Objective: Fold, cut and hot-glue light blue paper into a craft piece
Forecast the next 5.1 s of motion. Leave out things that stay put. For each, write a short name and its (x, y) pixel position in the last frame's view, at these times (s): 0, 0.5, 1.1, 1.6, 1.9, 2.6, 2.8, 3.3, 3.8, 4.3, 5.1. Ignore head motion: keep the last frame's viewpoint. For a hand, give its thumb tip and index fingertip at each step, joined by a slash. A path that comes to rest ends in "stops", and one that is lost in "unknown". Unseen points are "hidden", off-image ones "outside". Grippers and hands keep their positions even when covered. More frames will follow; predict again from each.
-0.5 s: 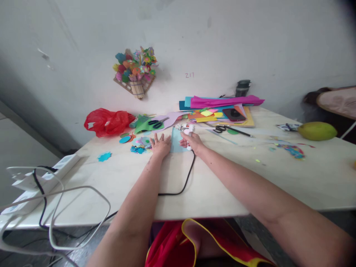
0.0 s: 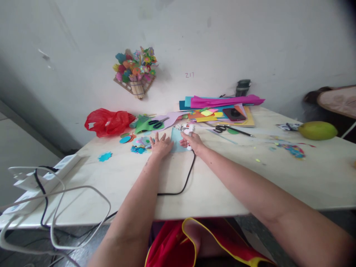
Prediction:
folded light blue paper: (177, 141) (177, 141) (178, 140) (179, 140) (179, 141) (179, 145) (178, 145) (180, 149) stops
left hand: (173, 142)/(170, 138) (178, 143)/(173, 138) (178, 142)/(170, 135) (181, 144)/(175, 137) (175, 141)/(169, 134) (172, 141)/(166, 135) (171, 140)/(166, 135) (170, 141)/(166, 136) (174, 140)/(168, 136) (174, 141)/(169, 136) (178, 143)/(175, 138)

